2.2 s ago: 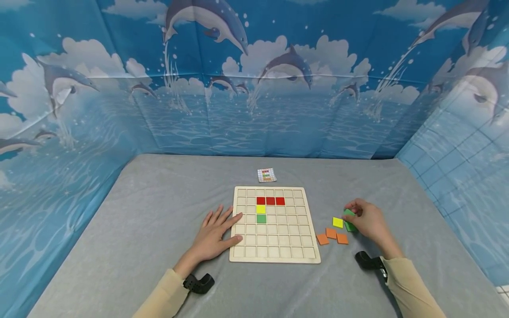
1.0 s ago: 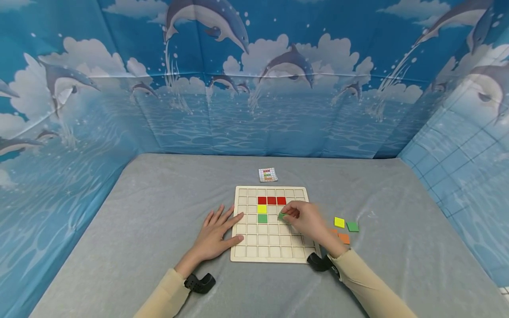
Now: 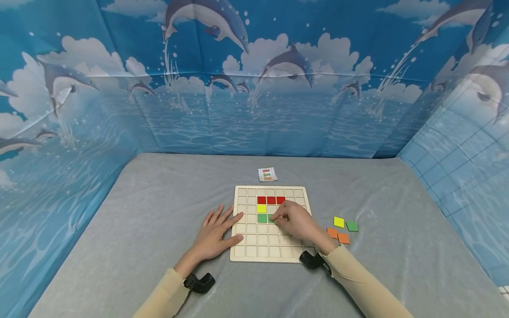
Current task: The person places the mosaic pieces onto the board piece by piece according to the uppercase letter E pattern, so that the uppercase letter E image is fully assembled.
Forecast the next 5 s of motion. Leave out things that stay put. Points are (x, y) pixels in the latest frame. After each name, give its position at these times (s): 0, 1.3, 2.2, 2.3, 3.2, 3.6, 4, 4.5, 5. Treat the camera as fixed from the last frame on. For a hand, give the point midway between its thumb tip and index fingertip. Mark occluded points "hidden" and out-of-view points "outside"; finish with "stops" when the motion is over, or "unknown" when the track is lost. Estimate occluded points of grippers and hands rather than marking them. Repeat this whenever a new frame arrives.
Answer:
green square mosaic tile: (352, 226) (352, 226) (351, 221) (351, 221) (344, 209) (315, 210) (293, 214) (283, 216) (282, 219)
right hand: (281, 219) (340, 219) (355, 223) (355, 222) (348, 210) (323, 210) (301, 214) (291, 216) (291, 218)

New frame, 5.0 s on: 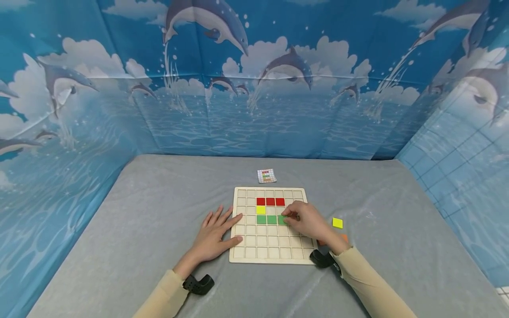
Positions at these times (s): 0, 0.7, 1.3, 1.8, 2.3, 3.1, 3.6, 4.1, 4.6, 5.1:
yellow square mosaic tile: (338, 223) (338, 223) (338, 223) (338, 223) (337, 221) (332, 214) (315, 213) (275, 225) (261, 229) (261, 229)
right hand: (290, 219) (293, 221) (313, 218) (340, 218) (346, 225) (338, 217) (321, 213) (284, 225) (270, 228) (272, 228)

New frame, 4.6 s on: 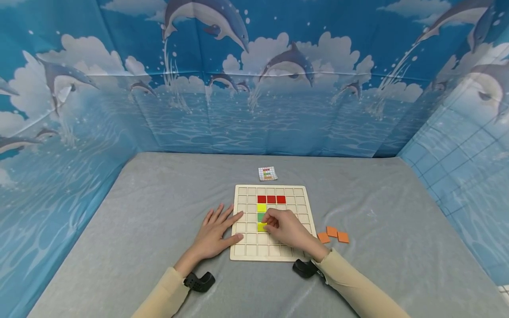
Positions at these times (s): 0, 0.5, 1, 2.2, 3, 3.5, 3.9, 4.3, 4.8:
orange square mosaic tile: (324, 238) (324, 238) (324, 238) (324, 238) (322, 230) (323, 228) (324, 229) (306, 225) (267, 238)
right hand: (271, 226) (272, 226) (272, 227) (323, 229) (329, 233) (330, 229) (330, 231) (313, 227) (276, 239)

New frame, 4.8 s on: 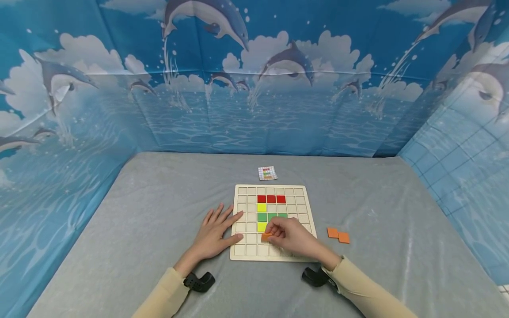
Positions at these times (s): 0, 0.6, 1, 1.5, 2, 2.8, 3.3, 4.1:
right hand: (276, 238) (273, 239) (274, 244) (280, 249) (317, 231) (338, 236) (338, 237) (336, 232)

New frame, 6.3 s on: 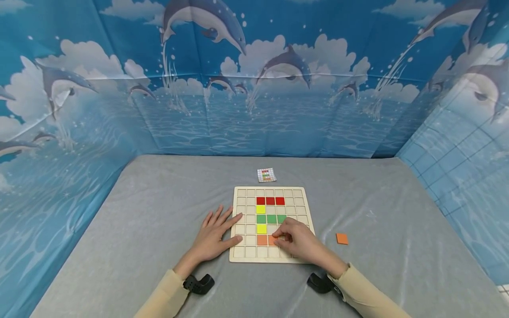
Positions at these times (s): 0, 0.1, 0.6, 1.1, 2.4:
right hand: (282, 240) (282, 240) (304, 234) (338, 230) unknown

